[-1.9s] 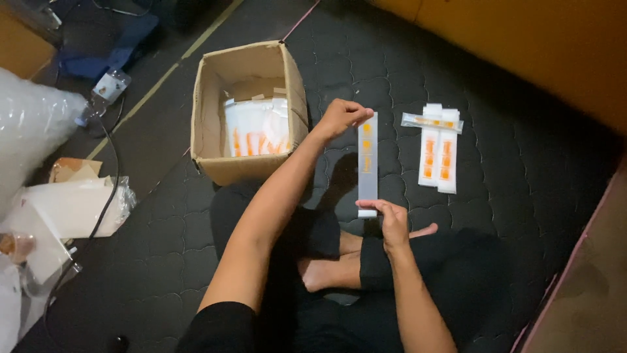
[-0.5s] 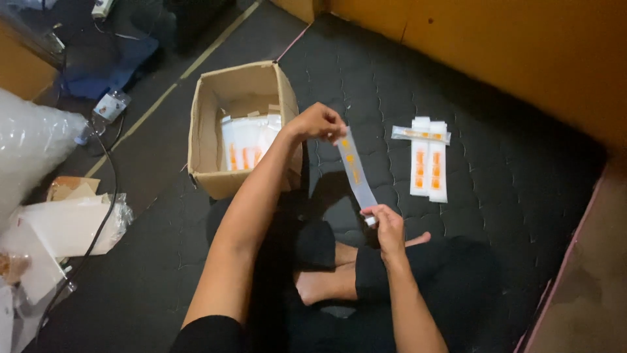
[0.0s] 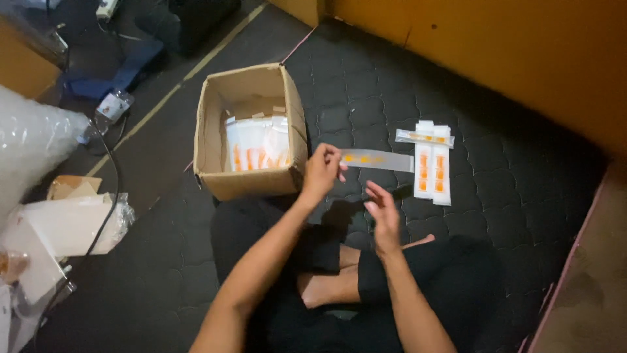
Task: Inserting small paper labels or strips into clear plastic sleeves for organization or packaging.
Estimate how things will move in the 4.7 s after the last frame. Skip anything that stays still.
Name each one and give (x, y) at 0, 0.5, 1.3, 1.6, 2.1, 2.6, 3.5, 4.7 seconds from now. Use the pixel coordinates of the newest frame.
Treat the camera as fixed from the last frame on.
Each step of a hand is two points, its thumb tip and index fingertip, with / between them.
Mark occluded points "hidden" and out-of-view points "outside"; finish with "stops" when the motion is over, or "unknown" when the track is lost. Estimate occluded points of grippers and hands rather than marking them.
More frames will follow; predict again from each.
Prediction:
clear plastic sleeve with orange print: (375, 160) (383, 183) (362, 181) (363, 180) (364, 182) (372, 191) (366, 176) (362, 177)
left hand: (339, 155)/(339, 152) (352, 177)/(352, 176) (324, 179)/(324, 178) (323, 178)/(325, 177) (326, 179)/(327, 178) (339, 210)/(337, 212) (371, 137)/(364, 147) (369, 139)/(366, 140)
right hand: (367, 203)/(371, 184) (364, 186)/(364, 166) (401, 187)/(404, 168) (395, 189)/(405, 168) (395, 191)/(405, 170) (392, 174)/(403, 162) (370, 188)/(359, 184) (365, 220)/(353, 221)

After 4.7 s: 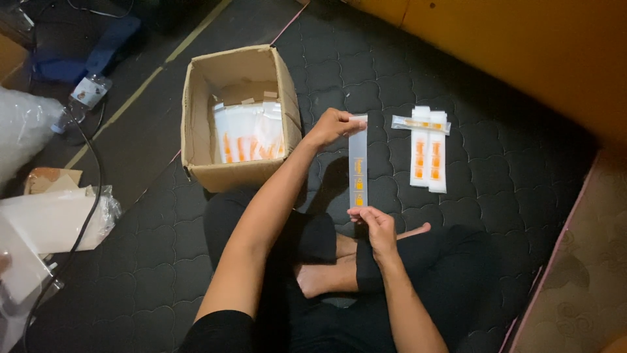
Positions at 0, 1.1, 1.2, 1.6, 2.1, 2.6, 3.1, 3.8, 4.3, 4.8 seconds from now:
clear plastic sleeve with orange print: (359, 166) (366, 163) (375, 160) (371, 180) (363, 172) (358, 174) (357, 179) (352, 179) (353, 180) (360, 192)
left hand: (365, 127)/(362, 127) (350, 127)/(347, 128) (342, 136)/(342, 134) (343, 175)/(343, 174) (327, 171)/(326, 169) (321, 171)/(319, 168) (320, 167)/(317, 165) (316, 167)/(314, 166) (317, 170)/(313, 166) (347, 216)/(351, 199)
right hand: (362, 210)/(350, 211) (402, 198)/(396, 195) (418, 194)/(413, 184) (341, 187)/(342, 170) (391, 177)/(386, 160) (405, 177)/(403, 163) (398, 179)/(406, 174) (398, 179)/(396, 182) (405, 182)/(398, 181) (398, 156)/(384, 166)

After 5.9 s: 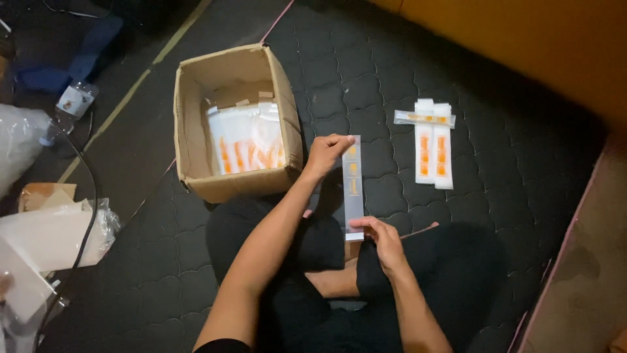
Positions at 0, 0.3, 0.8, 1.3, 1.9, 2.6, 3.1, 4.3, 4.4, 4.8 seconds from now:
clear plastic sleeve with orange print: (353, 187) (350, 187) (350, 187) (361, 178) (375, 163) (381, 173) (375, 171) (373, 188) (376, 194) (368, 190)
left hand: (354, 138)/(356, 140) (351, 138)/(351, 138) (350, 138)/(351, 140) (342, 135)/(342, 132) (336, 165)/(334, 164) (341, 173)/(340, 172) (336, 170)/(334, 168) (335, 166)/(333, 160) (347, 181)/(348, 178) (366, 159)/(367, 163)
right hand: (372, 220)/(351, 222) (370, 221)/(350, 227) (370, 223)/(351, 231) (390, 213)/(375, 221) (379, 183)/(377, 165) (392, 182)/(390, 160) (420, 179)/(417, 160) (408, 194)/(404, 209) (405, 190)/(391, 194) (403, 155)/(363, 163)

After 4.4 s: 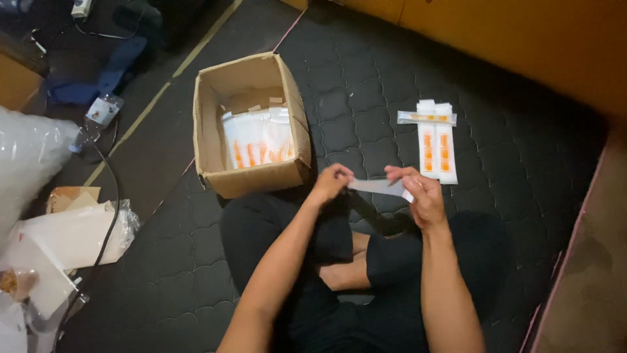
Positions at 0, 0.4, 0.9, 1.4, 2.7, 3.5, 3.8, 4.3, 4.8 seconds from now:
clear plastic sleeve with orange print: (379, 186) (371, 180) (363, 174) (358, 175) (359, 177) (399, 138) (416, 121) (434, 124) (463, 111)
left hand: (352, 178)/(353, 175) (368, 151)/(369, 156) (365, 128)/(359, 142) (358, 132)/(357, 136) (360, 133)/(358, 139) (407, 107)/(399, 116) (424, 93)/(417, 104) (404, 119)/(409, 107) (395, 127)/(395, 126)
right hand: (406, 177)/(393, 183) (402, 145)/(366, 156) (394, 173)/(359, 185) (387, 206)/(357, 217) (384, 207)/(358, 219) (407, 162)/(413, 159) (422, 133)/(421, 125) (438, 134)/(437, 124) (460, 124)/(468, 110)

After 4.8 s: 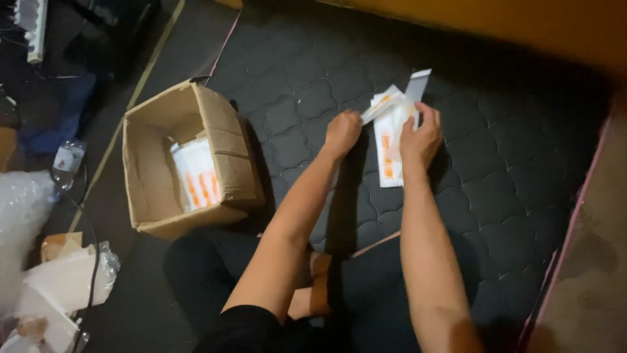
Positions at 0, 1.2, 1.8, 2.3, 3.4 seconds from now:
clear plastic sleeve with orange print: (411, 106) (409, 137) hidden hidden hidden
narrow filled plastic packet with orange print: (378, 107) (389, 109) (355, 131) stops
left hand: (355, 125)/(354, 124) (366, 119)/(365, 111) (183, 153)/(174, 147) (234, 191)/(230, 183) (188, 157)/(193, 157)
right hand: (411, 121)/(416, 105) (379, 127)/(392, 119) (342, 138)/(342, 132) (179, 181)/(179, 167) (199, 151)/(208, 150)

